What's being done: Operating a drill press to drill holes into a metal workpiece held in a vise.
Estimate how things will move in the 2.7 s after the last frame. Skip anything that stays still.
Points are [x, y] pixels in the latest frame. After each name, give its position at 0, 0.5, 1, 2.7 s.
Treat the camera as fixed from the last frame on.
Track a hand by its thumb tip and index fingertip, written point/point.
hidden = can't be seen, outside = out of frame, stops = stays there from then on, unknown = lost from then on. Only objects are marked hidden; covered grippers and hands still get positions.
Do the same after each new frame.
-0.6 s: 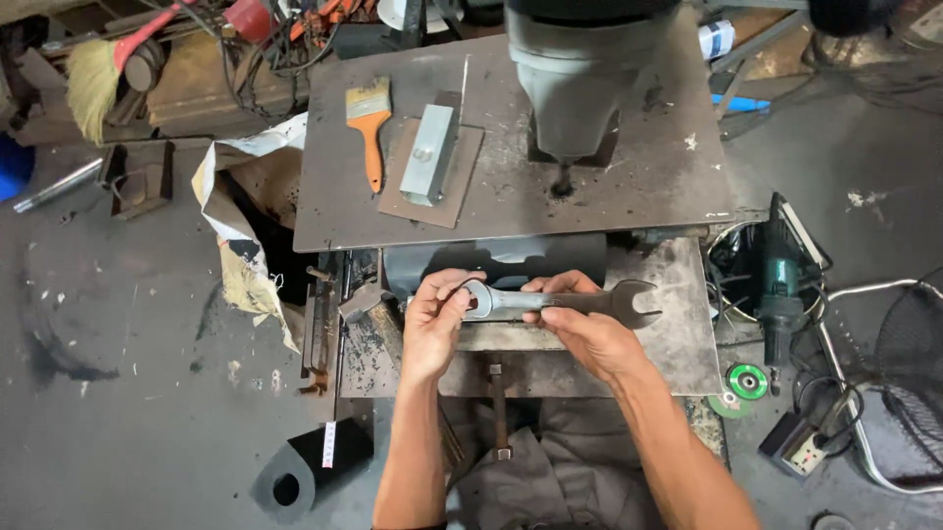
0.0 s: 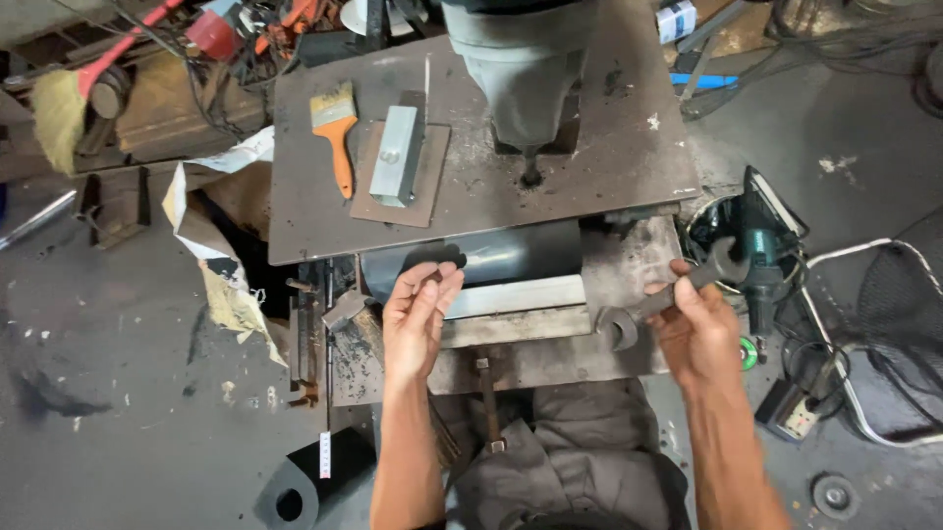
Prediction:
large open-ended steel wrench: [672, 293] [604, 289] stops
left hand: [429, 284]/[433, 268] [431, 284]/[436, 269] [450, 282]/[452, 271] [523, 243]/[485, 204]
right hand: [676, 284]/[667, 270] [677, 257]/[671, 266] outside/[728, 10] outside/[802, 20]

